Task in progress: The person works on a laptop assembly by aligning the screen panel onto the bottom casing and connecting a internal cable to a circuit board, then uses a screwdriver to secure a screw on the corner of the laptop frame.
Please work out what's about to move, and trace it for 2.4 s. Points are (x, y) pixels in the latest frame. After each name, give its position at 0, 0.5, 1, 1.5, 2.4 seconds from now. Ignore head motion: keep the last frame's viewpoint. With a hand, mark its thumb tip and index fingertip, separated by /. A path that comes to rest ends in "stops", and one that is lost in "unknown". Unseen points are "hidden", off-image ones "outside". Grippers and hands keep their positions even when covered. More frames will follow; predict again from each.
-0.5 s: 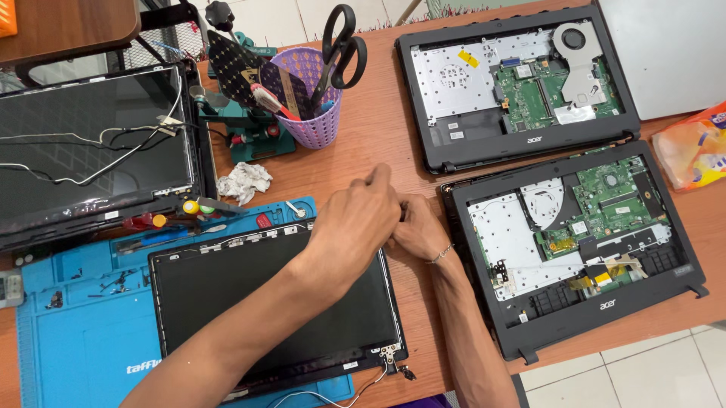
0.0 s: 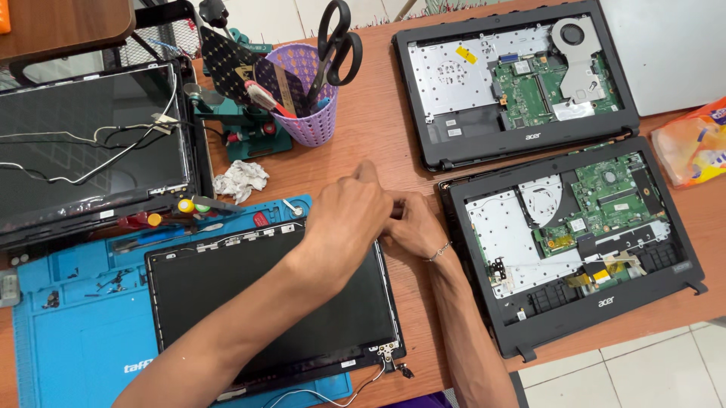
small screwdriver: (394, 209) (396, 210) (395, 210) (364, 209) (363, 208)
left hand: (359, 211)/(358, 206) (366, 210)/(361, 208) (370, 213)/(370, 205) (339, 199)/(341, 193) (336, 202)/(339, 194)
right hand: (376, 222)/(373, 217) (378, 220)/(371, 216) (373, 222)/(376, 223) (371, 213)/(364, 204) (369, 214)/(363, 204)

